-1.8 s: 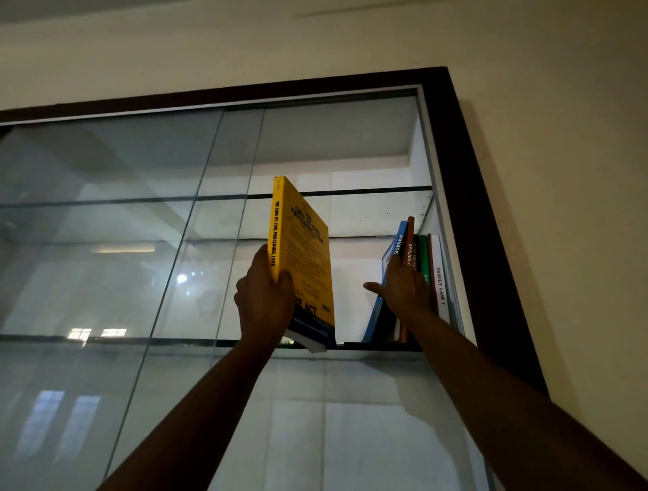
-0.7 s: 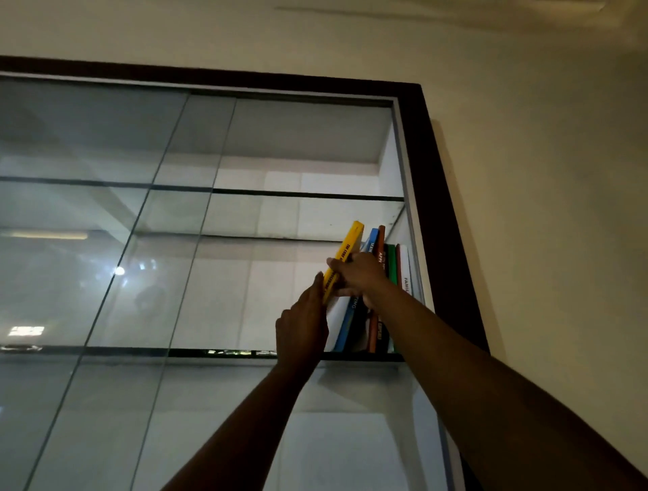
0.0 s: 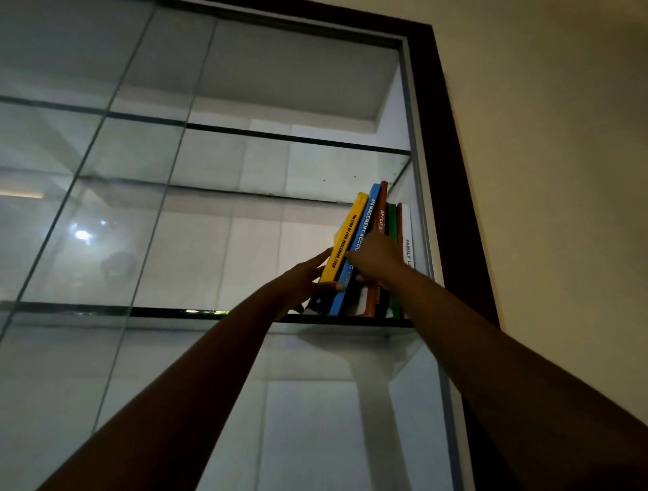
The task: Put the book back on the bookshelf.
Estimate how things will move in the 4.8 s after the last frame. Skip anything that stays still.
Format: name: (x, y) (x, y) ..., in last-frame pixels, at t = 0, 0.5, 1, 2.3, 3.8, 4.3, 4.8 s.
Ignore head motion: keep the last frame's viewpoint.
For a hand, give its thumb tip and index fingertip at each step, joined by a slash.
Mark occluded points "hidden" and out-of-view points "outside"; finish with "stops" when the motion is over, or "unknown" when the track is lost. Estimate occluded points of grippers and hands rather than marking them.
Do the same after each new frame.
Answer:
right hand: (349, 253)/(355, 246) (354, 240)/(360, 230) (358, 253)/(380, 251) unknown

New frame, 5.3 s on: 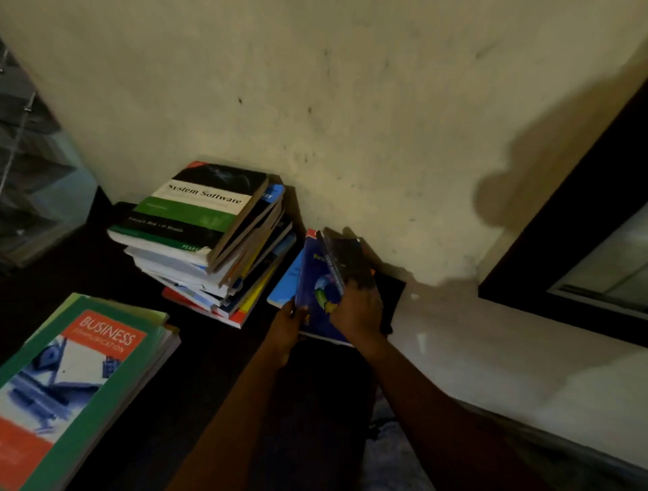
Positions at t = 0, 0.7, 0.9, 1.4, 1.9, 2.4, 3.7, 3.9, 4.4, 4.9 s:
black paperback book: (349, 265) (577, 474) outside outside hidden hidden hidden hidden hidden hidden
navy Business Studies book: (319, 289) (472, 406) (580, 441) outside outside hidden hidden hidden hidden hidden
left hand: (308, 309)/(309, 305) (439, 433)/(436, 381) (538, 451)/(534, 396) outside outside unknown
right hand: (332, 304)/(352, 279) (573, 471)/(596, 449) outside outside unknown

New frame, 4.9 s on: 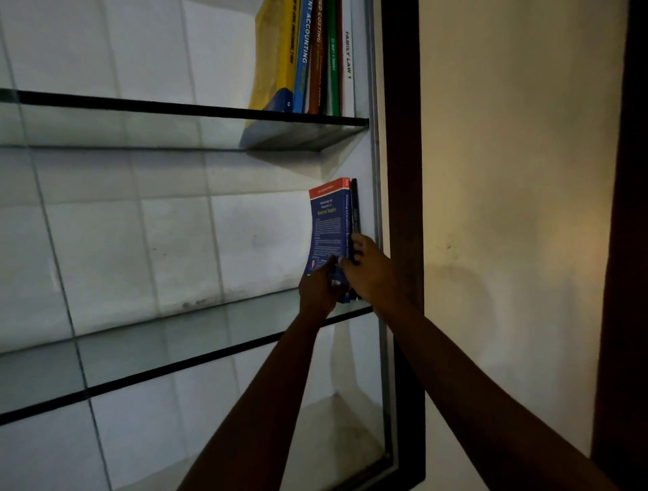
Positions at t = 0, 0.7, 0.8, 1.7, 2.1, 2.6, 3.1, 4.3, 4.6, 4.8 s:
black paperback book: (356, 218) (359, 231) stops
left hand: (344, 282)/(336, 263) outside outside unknown
right hand: (338, 259)/(349, 234) outside outside unknown

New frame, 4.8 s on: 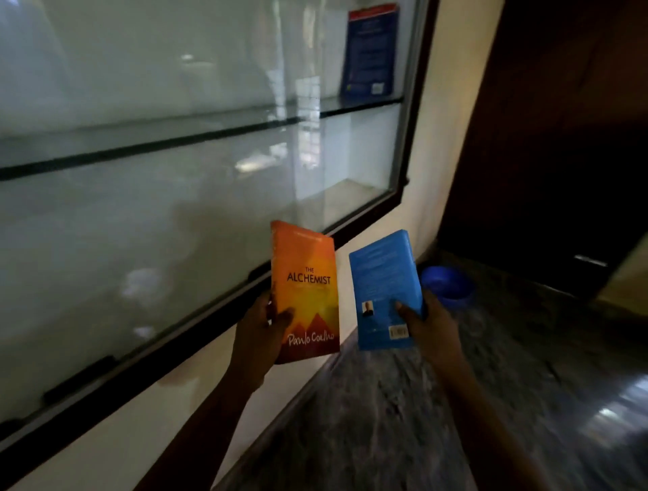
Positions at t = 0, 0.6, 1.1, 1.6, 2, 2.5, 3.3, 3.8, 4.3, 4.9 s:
light blue Robin Sharma book: (386, 291) (443, 92) (364, 58) (364, 63) (405, 51) (414, 64) (363, 64) (361, 64) (365, 68) (365, 68)
orange The Alchemist book: (305, 292) (392, 104) (352, 40) (347, 50) (355, 38) (367, 53) (379, 55) stops
left hand: (291, 307)/(284, 290) (390, 108)/(387, 93) (373, 45)/(353, 36) (359, 59)/(345, 48) (369, 62)/(356, 47) (386, 63)/(379, 59) (359, 68)/(346, 68) (369, 69)/(354, 66) (383, 91)/(377, 84) (333, 265)/(331, 242)
right hand: (398, 300)/(405, 290) (448, 100)/(454, 92) (370, 64)/(371, 62) (375, 79)/(375, 74) (410, 69)/(412, 61) (419, 80)/(423, 74) (371, 74)/(374, 72) (382, 76)/(380, 73) (400, 100)/(394, 97) (341, 215)/(333, 217)

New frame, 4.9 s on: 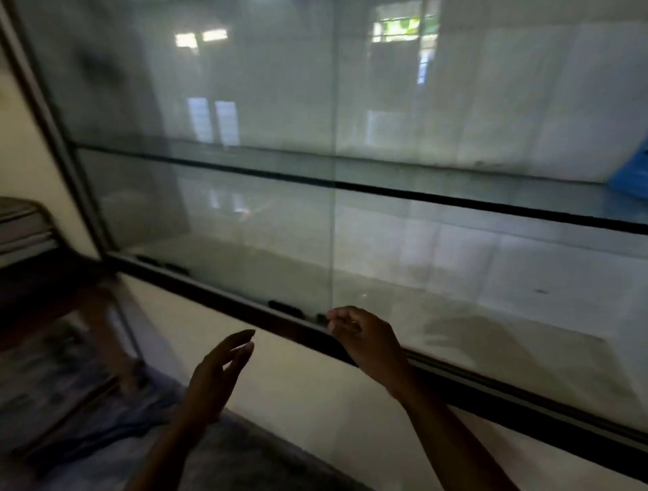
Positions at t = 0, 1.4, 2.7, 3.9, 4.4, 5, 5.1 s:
sliding glass door panel: (213, 162) (183, 166) (312, 169) (390, 181) (443, 193) (486, 209) (486, 209)
left hand: (242, 353)/(254, 331) (90, 239)/(106, 235) (389, 265)/(390, 263) (533, 300)/(520, 292) (641, 323)/(629, 319) (396, 339)/(371, 313) (328, 326)/(302, 311)
right hand: (318, 325)/(313, 318) (106, 231)/(116, 236) (375, 297)/(375, 291) (503, 328)/(498, 324) (600, 352)/(593, 342) (473, 330)/(454, 313) (399, 307)/(381, 294)

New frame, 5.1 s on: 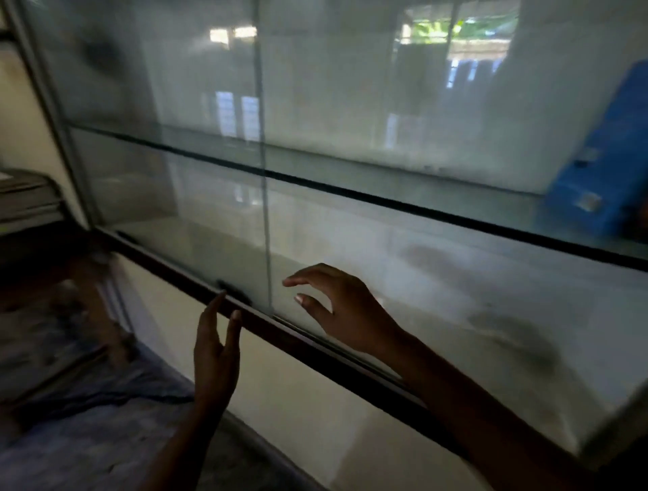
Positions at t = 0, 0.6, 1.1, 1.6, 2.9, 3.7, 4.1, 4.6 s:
sliding glass door panel: (167, 152) (167, 152) (176, 151) (183, 150) (229, 166) hidden hidden hidden
left hand: (241, 307)/(227, 291) (61, 240)/(60, 231) unknown
right hand: (299, 294)/(286, 280) (120, 228)/(115, 223) unknown

